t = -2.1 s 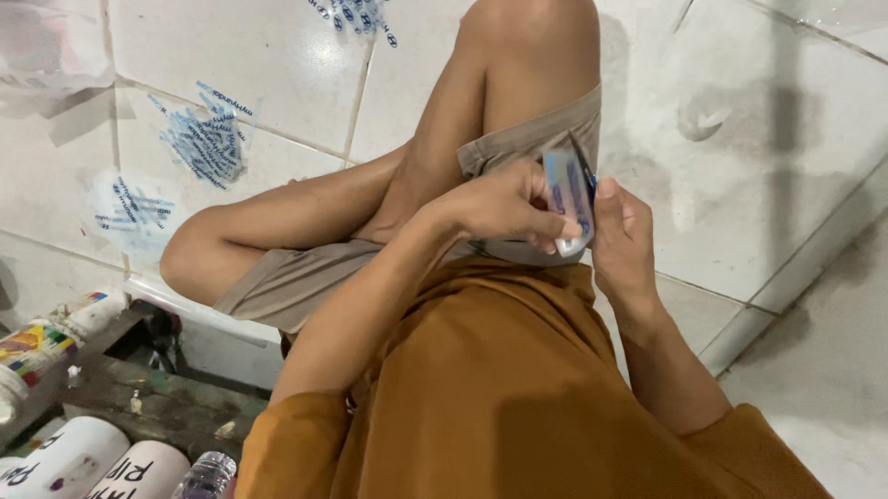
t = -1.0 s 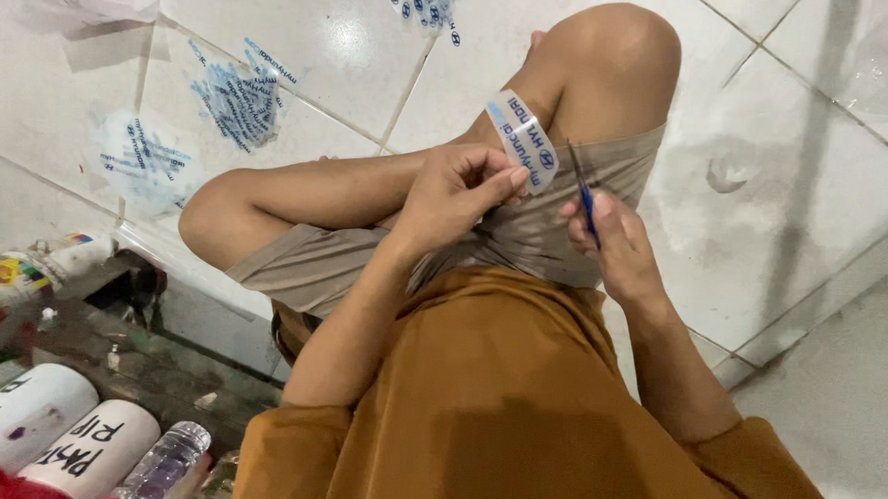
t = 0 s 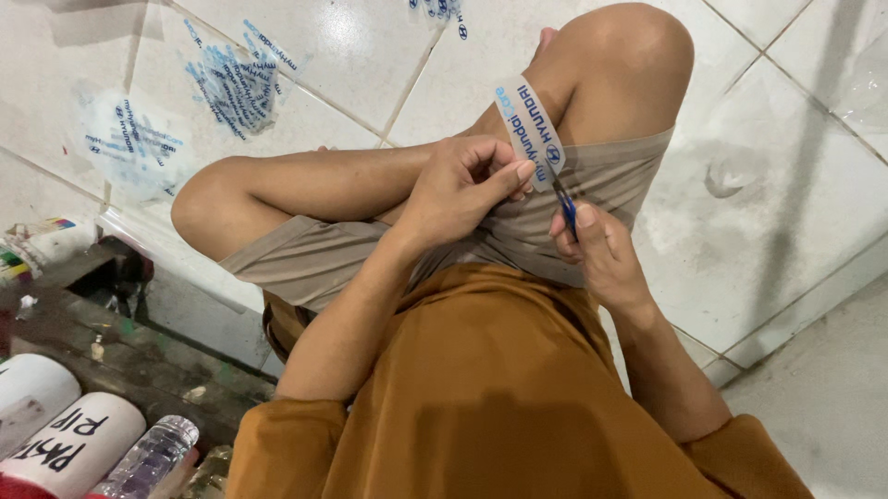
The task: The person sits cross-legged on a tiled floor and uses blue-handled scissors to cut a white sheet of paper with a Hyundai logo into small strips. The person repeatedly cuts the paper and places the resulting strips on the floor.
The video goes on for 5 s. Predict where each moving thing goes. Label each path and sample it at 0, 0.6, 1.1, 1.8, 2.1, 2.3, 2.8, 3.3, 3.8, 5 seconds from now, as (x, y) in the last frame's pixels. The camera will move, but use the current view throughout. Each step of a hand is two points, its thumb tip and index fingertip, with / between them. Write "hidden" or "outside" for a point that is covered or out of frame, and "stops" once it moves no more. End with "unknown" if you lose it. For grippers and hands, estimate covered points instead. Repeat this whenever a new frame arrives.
blue-handled thread snips: (563, 198) (566, 200) (562, 188) (477, 94) outside outside outside outside outside (472, 73)
translucent Hyundai logo sheet: (530, 132) (534, 143) (543, 162) (467, 104) outside outside (249, 22) hidden hidden hidden
translucent Hyundai logo sheet: hidden hidden hidden hidden hidden hidden hidden hidden (122, 147) (411, 149)
left hand: (529, 167)/(524, 180) (536, 181)/(533, 192) (547, 204)/(547, 210) (475, 143)/(474, 147) (400, 43)/(401, 50) outside (258, 50)/(248, 69) (219, 124)/(214, 143) (168, 154)/(133, 141) (350, 146)/(370, 122)
right hand: (585, 205)/(548, 228) (587, 205)/(552, 230) (584, 197)/(545, 225) (495, 96)/(486, 149) outside/(438, 56) outside outside outside outside/(410, 33) (459, 125)/(465, 124)

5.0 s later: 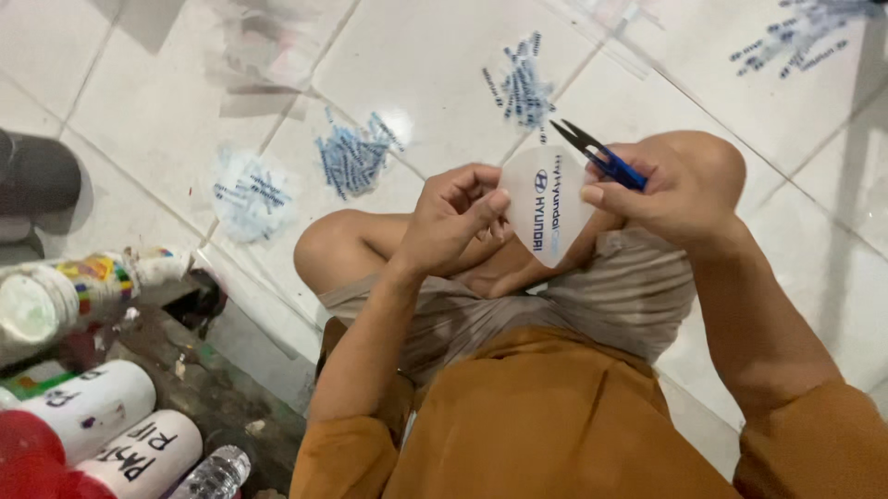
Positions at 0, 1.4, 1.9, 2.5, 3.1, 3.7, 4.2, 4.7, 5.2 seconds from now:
blue-handled thread snips: (599, 155) (706, 187) (728, 202) (756, 196) (710, 252) (668, 248) (658, 239) (665, 237) (685, 249)
translucent Hyundai logo sheet: (545, 202) (665, 153) (707, 167) (670, 182) (657, 166) (642, 169) (648, 175) (650, 182) (676, 207)
left hand: (506, 194)/(518, 180) (681, 177)/(685, 185) (715, 188)/(703, 232) (677, 208)/(671, 222) (659, 190)/(655, 208) (639, 191)/(635, 210) (639, 197)/(639, 212) (644, 207)/(642, 219) (670, 226)/(661, 242)
right hand: (584, 189)/(587, 189) (725, 199)/(663, 209) (740, 213)/(685, 220) (740, 205)/(712, 212) (741, 260)/(675, 252) (684, 251)/(643, 257) (677, 253)/(637, 262) (684, 250)/(647, 264) (706, 262)/(664, 276)

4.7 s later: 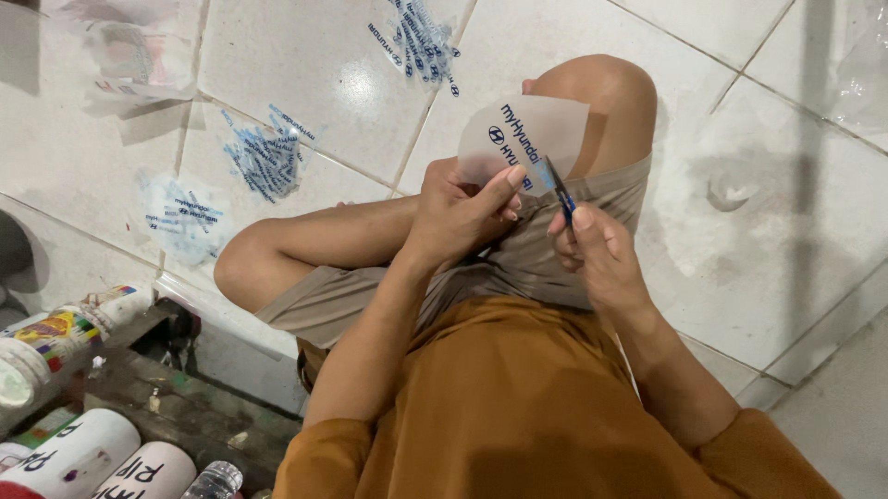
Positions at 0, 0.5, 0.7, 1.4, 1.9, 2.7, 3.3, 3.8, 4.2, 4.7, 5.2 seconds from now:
blue-handled thread snips: (562, 195) (587, 203) (606, 209) (677, 219) (646, 215) (586, 207) (573, 205) (570, 207) (574, 204) (588, 207) (603, 221)
translucent Hyundai logo sheet: (520, 144) (560, 163) (582, 171) (649, 221) (610, 272) (524, 151) (519, 148) (523, 150) (526, 152) (543, 160) (575, 176)
left hand: (519, 173)/(521, 188) (557, 187)/(552, 205) (579, 199)/(573, 212) (651, 252)/(641, 261) (587, 286)/(581, 289) (548, 164)/(536, 203) (546, 162)/(545, 185) (545, 161)/(547, 180) (546, 168)/(547, 180) (558, 179)/(553, 201) (580, 203)/(571, 213)
right hand: (581, 208)/(551, 228) (608, 216)/(572, 236) (623, 224)/(589, 245) (684, 238)/(654, 260) (617, 234)/(627, 236) (609, 214)/(570, 227) (594, 211)/(551, 227) (590, 212)/(547, 228) (594, 211)/(554, 231) (609, 213)/(574, 238) (625, 227)/(590, 250)

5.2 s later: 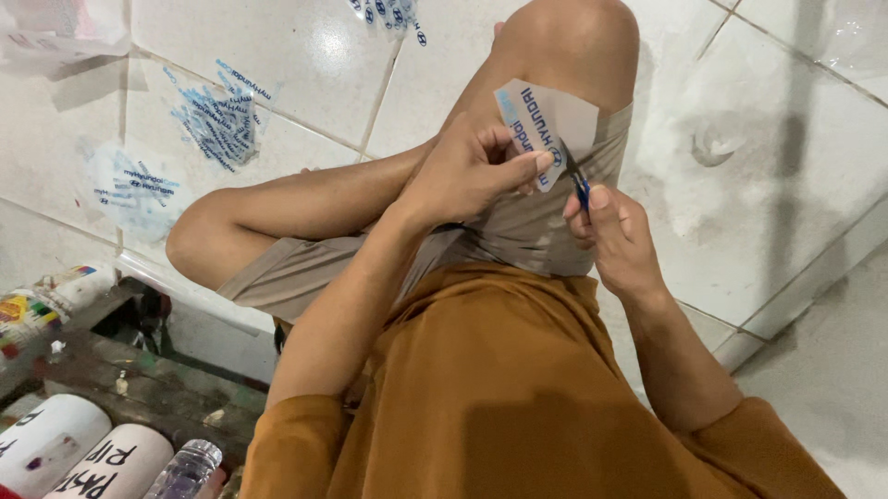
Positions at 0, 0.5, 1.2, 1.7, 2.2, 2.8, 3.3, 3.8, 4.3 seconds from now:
blue-handled thread snips: (577, 180) (607, 183) (615, 181) (565, 193) (543, 195) (537, 184) (538, 176) (485, 147) (334, 4)
translucent Hyundai logo sheet: (544, 130) (595, 159) (586, 186) (506, 118) (507, 120) (506, 130) (514, 149) (459, 138) (313, 5)
left hand: (550, 160)/(540, 173) (591, 189)/(580, 204) (581, 217)/(570, 225) (513, 156)/(516, 166) (514, 157)/(515, 170) (516, 169)/(517, 179) (514, 183)/(513, 182) (442, 130)/(446, 146) outside/(311, 26)
right hand: (600, 186)/(564, 212) (631, 191)/(587, 222) (593, 187)/(592, 204) (590, 196)/(547, 219) (563, 196)/(529, 221) (559, 189)/(525, 222) (561, 179)/(529, 212) (504, 153)/(481, 193) outside/(358, 58)

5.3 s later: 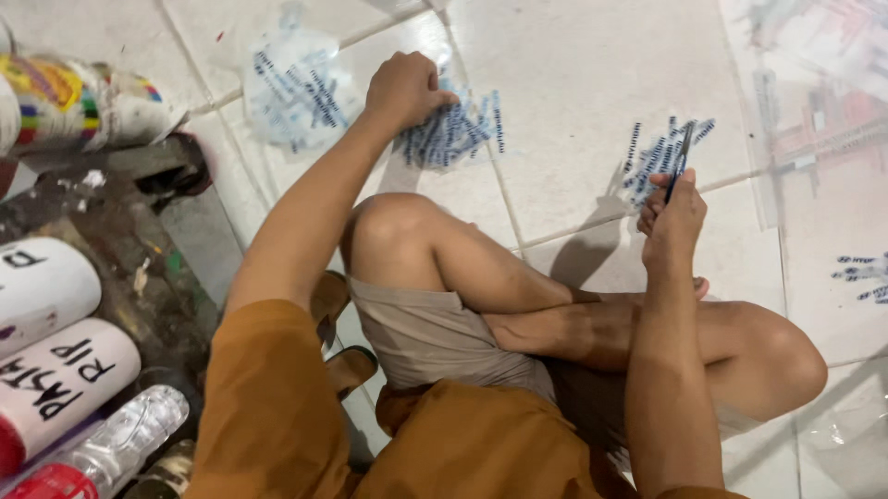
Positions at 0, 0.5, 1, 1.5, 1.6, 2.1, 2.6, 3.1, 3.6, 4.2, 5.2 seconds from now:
blue-handled thread snips: (680, 164) (653, 209) (625, 218) (567, 215) (546, 220) (735, 352) (683, 396) (716, 395) (763, 457) outside (750, 465)
translucent Hyundai logo sheet: hidden hidden (291, 92) (336, 140) (410, 180) (615, 310) (690, 331) (739, 378) (776, 445) (789, 491) (782, 435)
left hand: (459, 99)/(416, 96) (302, 127)/(275, 109) (324, 112)/(296, 75) (310, 145)/(334, 148) (386, 166)/(408, 190) (614, 336)/(609, 313) (697, 349)/(692, 349) (744, 396)/(735, 396) (783, 462)/(773, 451) outside (787, 473)/(775, 473)
right hand: (692, 172)/(654, 180) (666, 212)/(630, 221) (636, 217)/(606, 227) (540, 235)/(536, 222) (514, 243)/(515, 211) (681, 351)/(683, 361) (706, 412)/(648, 389) (728, 416)/(669, 402) (778, 479)/(716, 453) outside/(756, 497) (767, 484)/(715, 451)

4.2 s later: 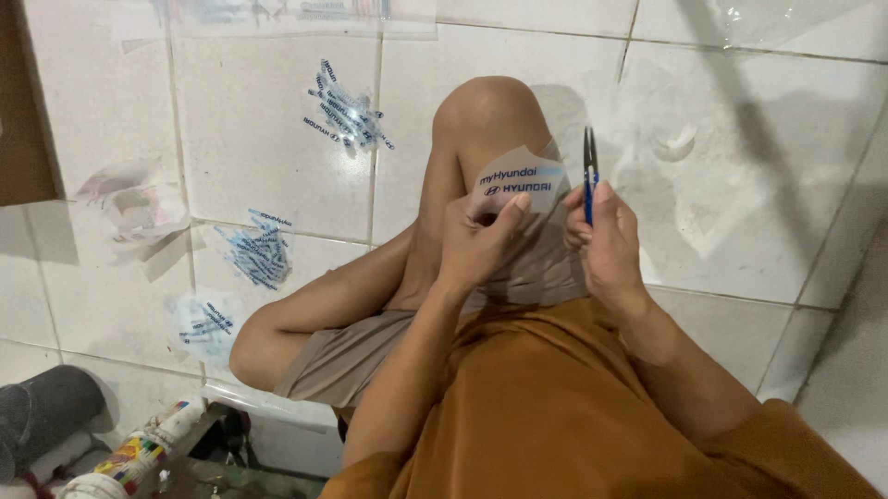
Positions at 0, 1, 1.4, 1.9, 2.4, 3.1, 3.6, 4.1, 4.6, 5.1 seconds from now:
blue-handled thread snips: (590, 175) (515, 195) (519, 197) (513, 194) (508, 195) (504, 200) (518, 196) (564, 173) (553, 138) (514, 206)
translucent Hyundai logo sheet: (518, 186) (452, 172) (446, 169) (442, 163) (436, 163) (445, 171) (480, 186) (528, 221) (484, 173) (442, 182)
left hand: (526, 197)/(529, 204) (495, 181)/(500, 189) (480, 181)/(486, 194) (469, 192)/(470, 205) (464, 196)/(464, 213) (472, 201)/(471, 216) (497, 219)/(496, 227) (522, 257)/(521, 263) (505, 218)/(488, 211) (463, 188)/(461, 183)
right hand: (608, 181)/(567, 199) (529, 193)/(497, 217) (533, 191)/(505, 221) (529, 189)/(511, 223) (527, 194)/(511, 230) (520, 200)/(503, 233) (537, 197)/(522, 234) (584, 175)/(558, 206) (524, 156)/(538, 178) (527, 201)/(496, 223)

